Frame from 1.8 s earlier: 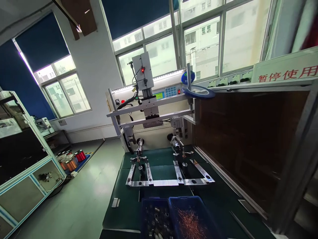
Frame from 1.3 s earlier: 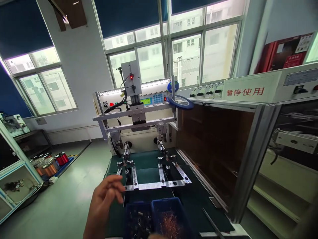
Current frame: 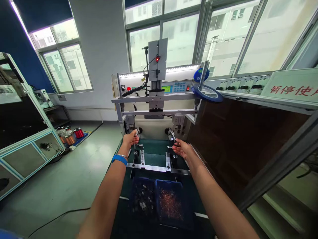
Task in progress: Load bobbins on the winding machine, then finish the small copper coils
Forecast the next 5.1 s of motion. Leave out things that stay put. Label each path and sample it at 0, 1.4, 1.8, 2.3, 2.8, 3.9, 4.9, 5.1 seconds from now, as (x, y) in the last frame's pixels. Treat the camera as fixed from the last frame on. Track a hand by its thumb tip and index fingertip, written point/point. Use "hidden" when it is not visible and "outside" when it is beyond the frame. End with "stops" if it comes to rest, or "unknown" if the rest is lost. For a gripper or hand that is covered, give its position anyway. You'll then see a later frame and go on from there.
small copper-wound coil: (174, 141) outside stops
small copper-wound coil: (136, 135) outside stops
small black bobbin: hidden hidden hidden (151, 189) (176, 142) (175, 148) stops
small black bobbin: hidden hidden hidden (139, 175) (139, 179) (140, 184) (136, 146) (136, 142)
left hand: (137, 131)/(138, 136) (131, 213)/(133, 212) (131, 202)/(133, 200) (140, 176)/(139, 172) (139, 179)/(140, 176) (142, 183)/(142, 179) (136, 149)/(136, 146) (136, 141)/(135, 140)
right hand: (176, 138)/(175, 142) (143, 193)/(144, 196) (149, 193)/(148, 194) (155, 196)/(149, 188) (176, 144)/(176, 142) (175, 149)/(175, 148) stops

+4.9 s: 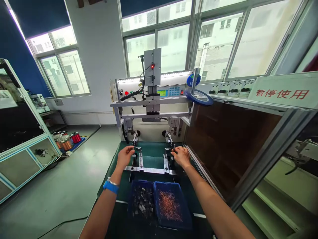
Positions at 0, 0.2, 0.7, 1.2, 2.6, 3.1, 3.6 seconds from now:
small silver metal sleeve: hidden hidden hidden hidden hidden (136, 190) (134, 141)
left hand: (134, 151)/(134, 149) (134, 144)/(133, 143) (134, 147)/(134, 146) (133, 147)/(134, 147) (143, 212)/(146, 206) (136, 188)/(138, 186) (132, 142)/(132, 142)
right hand: (172, 152)/(173, 153) (172, 152)/(172, 152) (172, 152)/(172, 152) (173, 152)/(172, 153) (155, 194)/(152, 188) (147, 212)/(142, 210) (157, 188)/(153, 186)

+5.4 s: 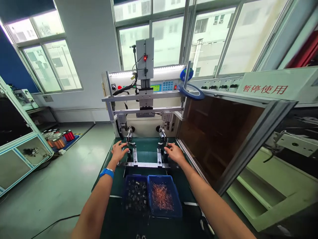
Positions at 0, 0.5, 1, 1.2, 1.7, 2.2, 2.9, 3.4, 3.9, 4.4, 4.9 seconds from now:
small copper-wound coil: (144, 237) (144, 237) (144, 237) (144, 237) (149, 201) (148, 197) (147, 198) (138, 189) (143, 193) (146, 197) (146, 198)

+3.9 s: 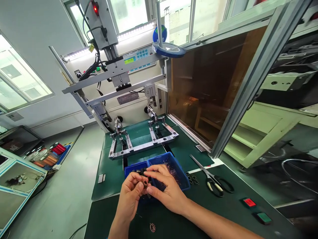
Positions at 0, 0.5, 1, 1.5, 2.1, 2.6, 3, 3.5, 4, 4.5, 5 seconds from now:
small copper-wound coil: (145, 184) (149, 187) (149, 189) (150, 194) (154, 195) (156, 194) (153, 194) (152, 192) (152, 193) (153, 196) (156, 197)
left hand: (143, 181)/(141, 181) (148, 184)/(144, 182) (148, 184)/(146, 184) (150, 190)/(152, 180) (156, 191)/(159, 193) (158, 190)/(159, 196) (155, 187)/(157, 192) (152, 187)/(151, 178) (152, 188)/(152, 179) (154, 191)/(156, 184) (159, 195)/(162, 196)
right hand: (147, 187)/(143, 174) (155, 175)/(152, 175) (152, 184)/(148, 184) (150, 187)/(150, 191) (151, 186)/(151, 188) (155, 180)/(156, 185) (151, 184)/(151, 188) (151, 184)/(151, 187) (152, 186)/(151, 188) (152, 187)/(153, 190) (153, 187)/(155, 190)

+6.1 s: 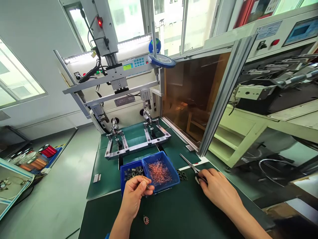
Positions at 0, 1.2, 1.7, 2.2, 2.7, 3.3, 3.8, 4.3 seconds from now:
black-handled scissors: (197, 171) (173, 189) (173, 186) (191, 173) (198, 174) stops
small copper-wound coil: (148, 187) (155, 187) (157, 185) (142, 185) hidden hidden hidden hidden
small copper-wound coil: (146, 220) (146, 220) (146, 220) (146, 220) (146, 220) (143, 189) (144, 180) (146, 186)
left hand: (147, 180)/(148, 183) (160, 180)/(157, 185) (162, 178)/(158, 184) (141, 179)/(141, 188) (117, 201)/(118, 202) (138, 189)/(137, 178) (143, 178)/(142, 176) (146, 185)/(144, 185)
right hand: (202, 177)/(199, 176) (177, 199)/(170, 193) (179, 195)/(173, 191) (191, 177)/(188, 172) (168, 217)/(164, 213) (142, 196)/(139, 187) (143, 183)/(143, 176) (147, 176)/(147, 178)

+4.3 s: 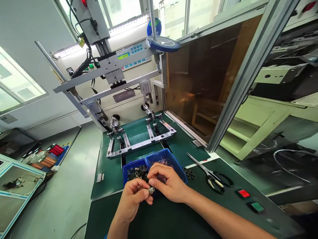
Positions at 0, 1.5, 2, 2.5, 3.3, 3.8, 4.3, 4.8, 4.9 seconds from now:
small copper-wound coil: (150, 191) (149, 188) (149, 189) (148, 192) (152, 195) (152, 195) (149, 194) (153, 197) (153, 197)
left hand: (149, 189)/(148, 188) (148, 184)/(145, 183) (147, 184)/(145, 182) (146, 184)/(146, 185) (154, 193)/(158, 196) (149, 190)/(154, 188) (147, 190)/(151, 182) (154, 192)/(156, 194) (154, 192)/(157, 193)
right hand: (151, 179)/(150, 181) (153, 172)/(153, 177) (150, 181)/(148, 183) (149, 188)/(146, 188) (150, 187)/(151, 191) (150, 187)/(147, 186) (148, 189)/(149, 192) (149, 189)/(152, 191) (150, 188)/(152, 190)

